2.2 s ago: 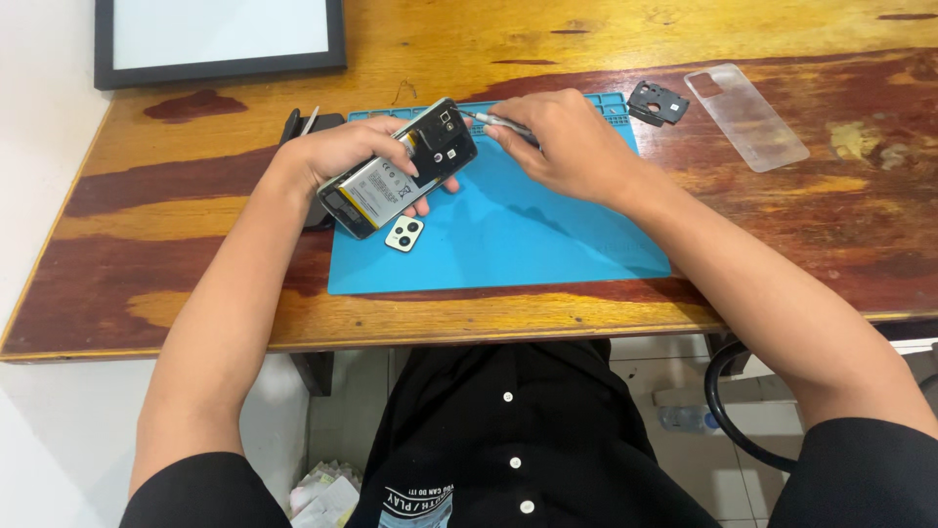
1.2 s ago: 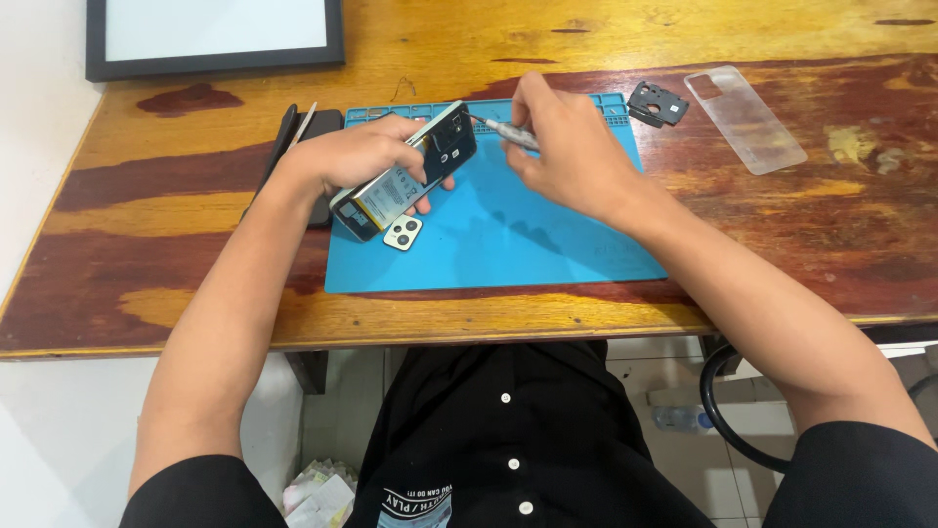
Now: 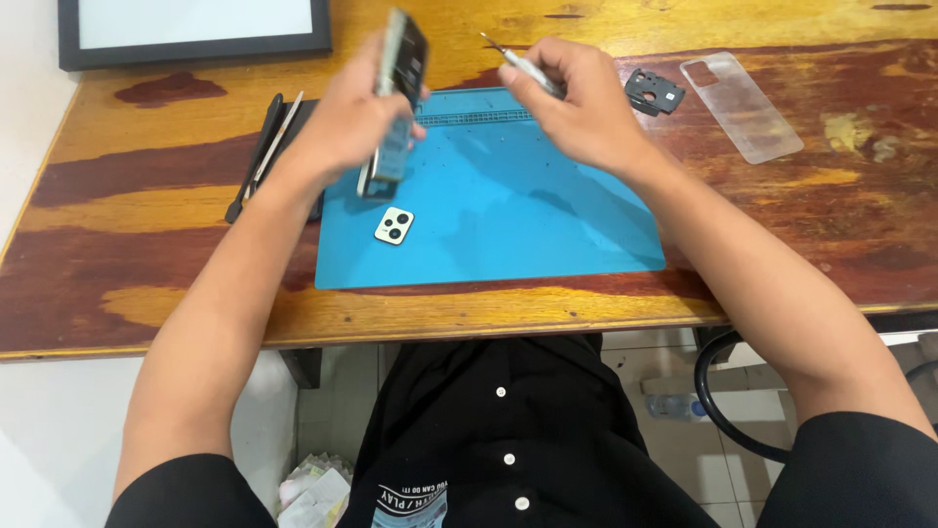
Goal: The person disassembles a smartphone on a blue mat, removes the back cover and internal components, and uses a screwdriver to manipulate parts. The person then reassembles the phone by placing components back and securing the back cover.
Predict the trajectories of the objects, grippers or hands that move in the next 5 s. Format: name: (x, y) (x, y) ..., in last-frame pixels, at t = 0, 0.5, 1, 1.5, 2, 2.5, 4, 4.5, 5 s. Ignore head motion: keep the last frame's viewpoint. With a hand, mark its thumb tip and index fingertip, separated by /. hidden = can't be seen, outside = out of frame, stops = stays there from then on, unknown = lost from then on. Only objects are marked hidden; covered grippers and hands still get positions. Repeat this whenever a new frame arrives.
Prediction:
opened smartphone with exposed battery: (393, 106) (444, 168) (520, 233) (527, 244) (517, 240) stops
silver precision screwdriver: (529, 69) (584, 46) (572, 61) (573, 68) (612, 77) (629, 83) hidden hidden (652, 99)
small black and silver speaker module: hidden hidden (355, 138) (355, 138) (355, 138) (355, 138) (365, 127) (370, 100) (472, 101)
left hand: (401, 102)/(405, 31) (468, 149)/(468, 117) (548, 232)/(552, 185) (560, 257)/(505, 211) (361, 48)/(330, 60) (304, 96)/(267, 85) (358, 147)/(351, 133) (367, 102)/(363, 90) (455, 117)/(454, 109)
right hand: (508, 75)/(526, 91) (571, 45)/(593, 56) (568, 63)/(586, 64) (575, 75)/(594, 65) (612, 84)/(626, 74) (631, 97)/(646, 84) (600, 103)/(627, 75) (590, 94)/(611, 67) (495, 126)/(486, 85)

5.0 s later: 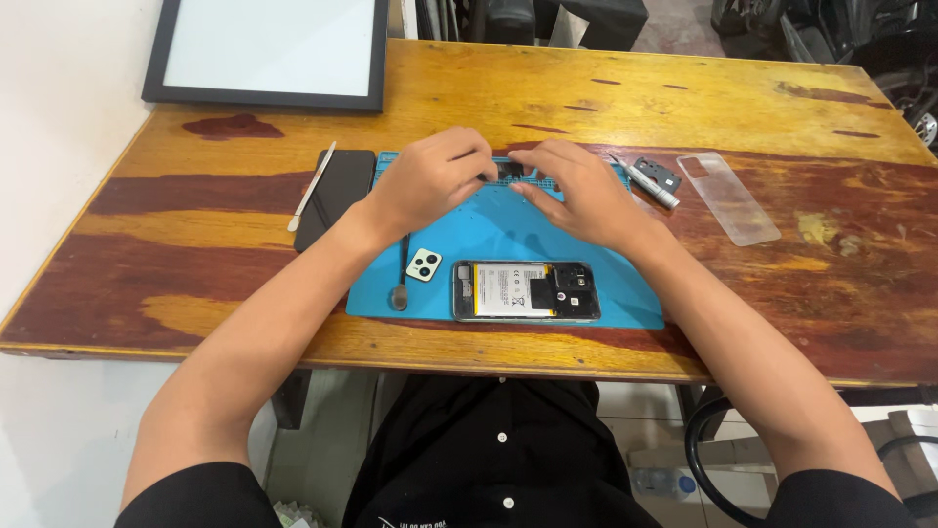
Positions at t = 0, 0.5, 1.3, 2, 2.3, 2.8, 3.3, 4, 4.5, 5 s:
small black and silver speaker module: (506, 170) (503, 164) (488, 166) (482, 180) (506, 181) (579, 196) (575, 211) (580, 196) (515, 198) (474, 211)
left hand: (486, 181)/(487, 175) (454, 168)/(448, 158) (429, 167)/(417, 158) (431, 153)/(414, 159) (445, 169)/(426, 172) (448, 173)/(430, 172) (447, 176)/(427, 174) stops
right hand: (517, 192)/(513, 159) (518, 175)/(515, 163) (509, 182)/(503, 166) (499, 194)/(495, 175) (528, 190)/(521, 172) (603, 208)/(599, 189) (603, 223)/(590, 206) (605, 210)/(602, 193) (523, 218)/(530, 203) (491, 231)/(493, 212)

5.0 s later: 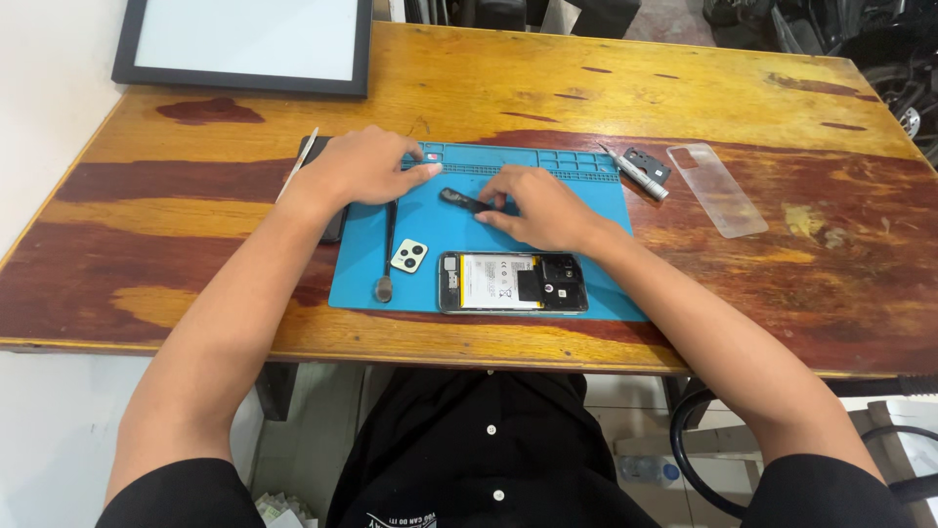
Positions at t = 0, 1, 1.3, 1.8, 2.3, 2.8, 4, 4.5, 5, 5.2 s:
opened smartphone with exposed battery: (513, 283) (513, 283) (513, 283) (513, 283) (513, 283) (513, 283) (434, 140) (327, 83) (219, 58) (202, 59)
small black and silver speaker module: (465, 201) (458, 198) (478, 194) (503, 181) stops
left hand: (438, 172)/(416, 163) (433, 165)/(416, 161) (433, 164)/(418, 162) (435, 172)/(418, 165) (435, 173)/(414, 162) (496, 279)/(501, 217) (416, 116)/(468, 137) (253, 41)/(350, 62) (105, 21)/(210, 27) (83, 13)/(181, 30)
right hand: (481, 222)/(484, 202) (473, 214)/(479, 202) (501, 199)/(498, 189) (525, 177)/(527, 170) (518, 186)/(523, 179) (517, 188)/(523, 175) (594, 134)/(602, 132) (440, 252)/(420, 228) (373, 175)/(363, 162) (321, 172)/(297, 156)

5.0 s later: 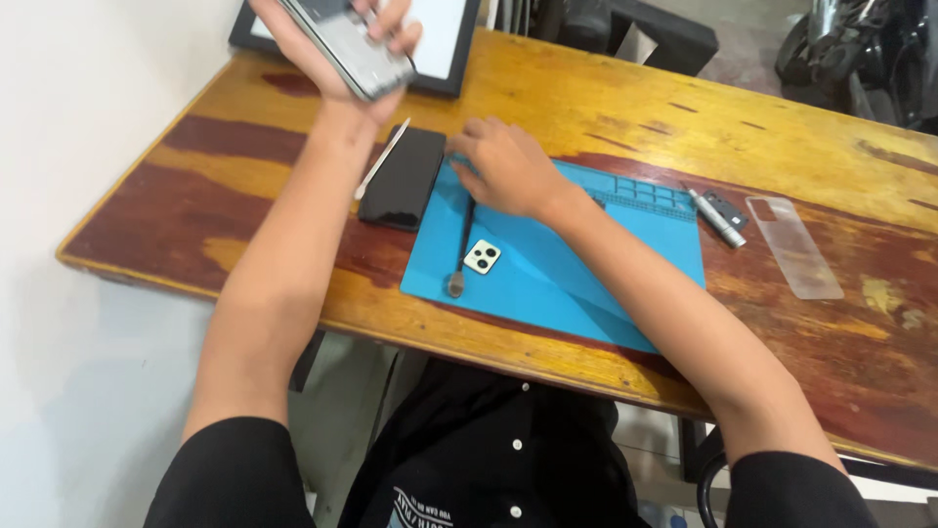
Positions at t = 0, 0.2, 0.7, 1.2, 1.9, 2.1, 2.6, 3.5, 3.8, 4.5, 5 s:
opened smartphone with exposed battery: (344, 32) (327, 31) (385, 36) (542, 146) (553, 169) (554, 170) (557, 170) (545, 162) stops
flat metal pry tool: (383, 158) (383, 158) (429, 130) (580, 152) (604, 148) (606, 150) (608, 140) (593, 161) (596, 159) (587, 168) (583, 162)
left hand: outside/(352, 3) outside/(323, 1) outside/(398, 4) (546, 97)/(560, 146) (565, 128)/(574, 158) (569, 130)/(582, 149) (574, 136)/(569, 151) (557, 123)/(570, 142) (557, 123)/(565, 149) (552, 126)/(566, 154) (549, 126)/(564, 151)
right hand: (461, 169)/(454, 155) (411, 157)/(392, 137) (427, 129)/(432, 123) (580, 146)/(560, 154) (606, 143)/(592, 169) (605, 144)/(592, 171) (610, 137)/(590, 161) (554, 209)/(577, 166) (547, 216)/(569, 168) (539, 239)/(560, 186) (532, 240)/(551, 172)

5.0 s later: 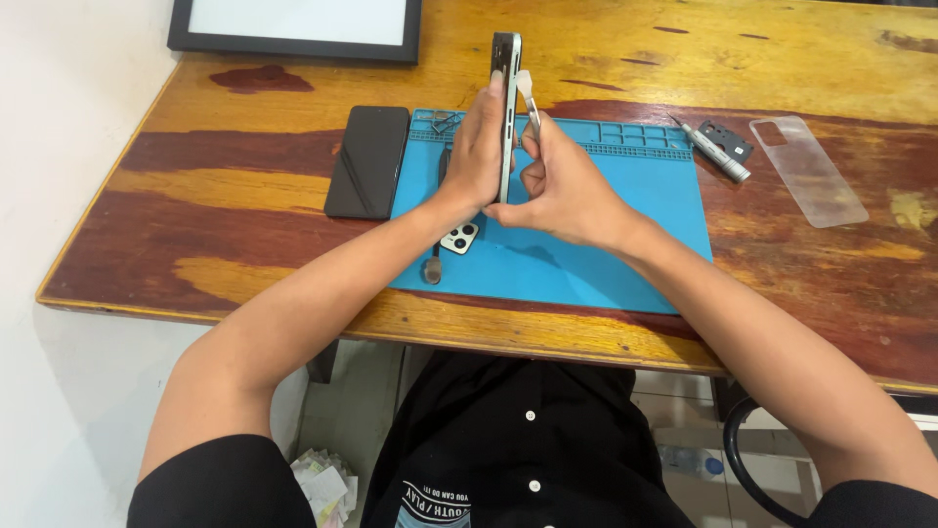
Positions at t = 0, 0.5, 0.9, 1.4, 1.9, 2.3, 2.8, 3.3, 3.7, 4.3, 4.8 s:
opened smartphone with exposed battery: (506, 120) (488, 116) (481, 111) (475, 112) (466, 103) (500, 104) (506, 80) (483, 64) (472, 66) (485, 64) (494, 65)
flat metal pry tool: (533, 119) (512, 145) (506, 147) (502, 153) (507, 162) (526, 150) (543, 139) (531, 151) (533, 155) (507, 164) (524, 156)
left hand: (490, 85)/(518, 109) (468, 77)/(493, 125) (458, 75)/(493, 123) (450, 73)/(486, 123) (440, 67)/(477, 113) (485, 71)/(511, 113) (521, 91)/(521, 74) (503, 67)/(499, 61) (492, 63)/(489, 57) (493, 54)/(506, 67) (499, 54)/(520, 70)
right hand: (490, 214)/(500, 135) (478, 224)/(505, 167) (469, 220)/(503, 176) (472, 219)/(515, 195) (476, 209)/(532, 207) (486, 216)/(526, 181) (501, 204)/(537, 172) (495, 172)/(529, 190) (496, 162)/(528, 191) (479, 181)/(523, 202) (484, 194)/(539, 191)

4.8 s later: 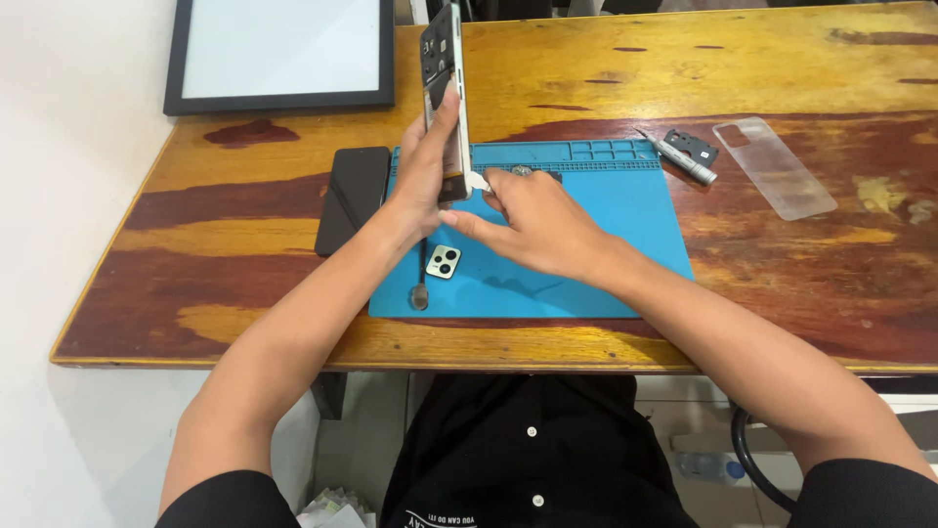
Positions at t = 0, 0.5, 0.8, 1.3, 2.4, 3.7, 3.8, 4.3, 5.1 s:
opened smartphone with exposed battery: (447, 103) (438, 96) (441, 95) (440, 92) (457, 103) (470, 137) (468, 138) (446, 169) (447, 170)
silver precision screwdriver: (683, 160) (683, 160) (683, 160) (683, 160) (683, 160) (621, 69) (606, 61) (537, 140) (529, 150)
flat metal pry tool: (482, 183) (497, 182) (498, 181) (500, 182) (494, 203) (519, 211) stops
left hand: (448, 93)/(475, 104) (451, 89)/(454, 80) (458, 91)/(453, 84) (375, 83)/(435, 68) (449, 96)/(451, 97) (487, 144)/(480, 134) (487, 146)/(479, 131) (460, 174)/(471, 145) (461, 181)/(473, 166)
right hand: (448, 223)/(503, 215) (462, 221)/(514, 203) (469, 220)/(517, 202) (474, 222)/(516, 201) (488, 217)/(496, 207) (617, 73)/(627, 64) (604, 69)/(610, 68) (538, 135)/(550, 145) (525, 134)/(538, 171)

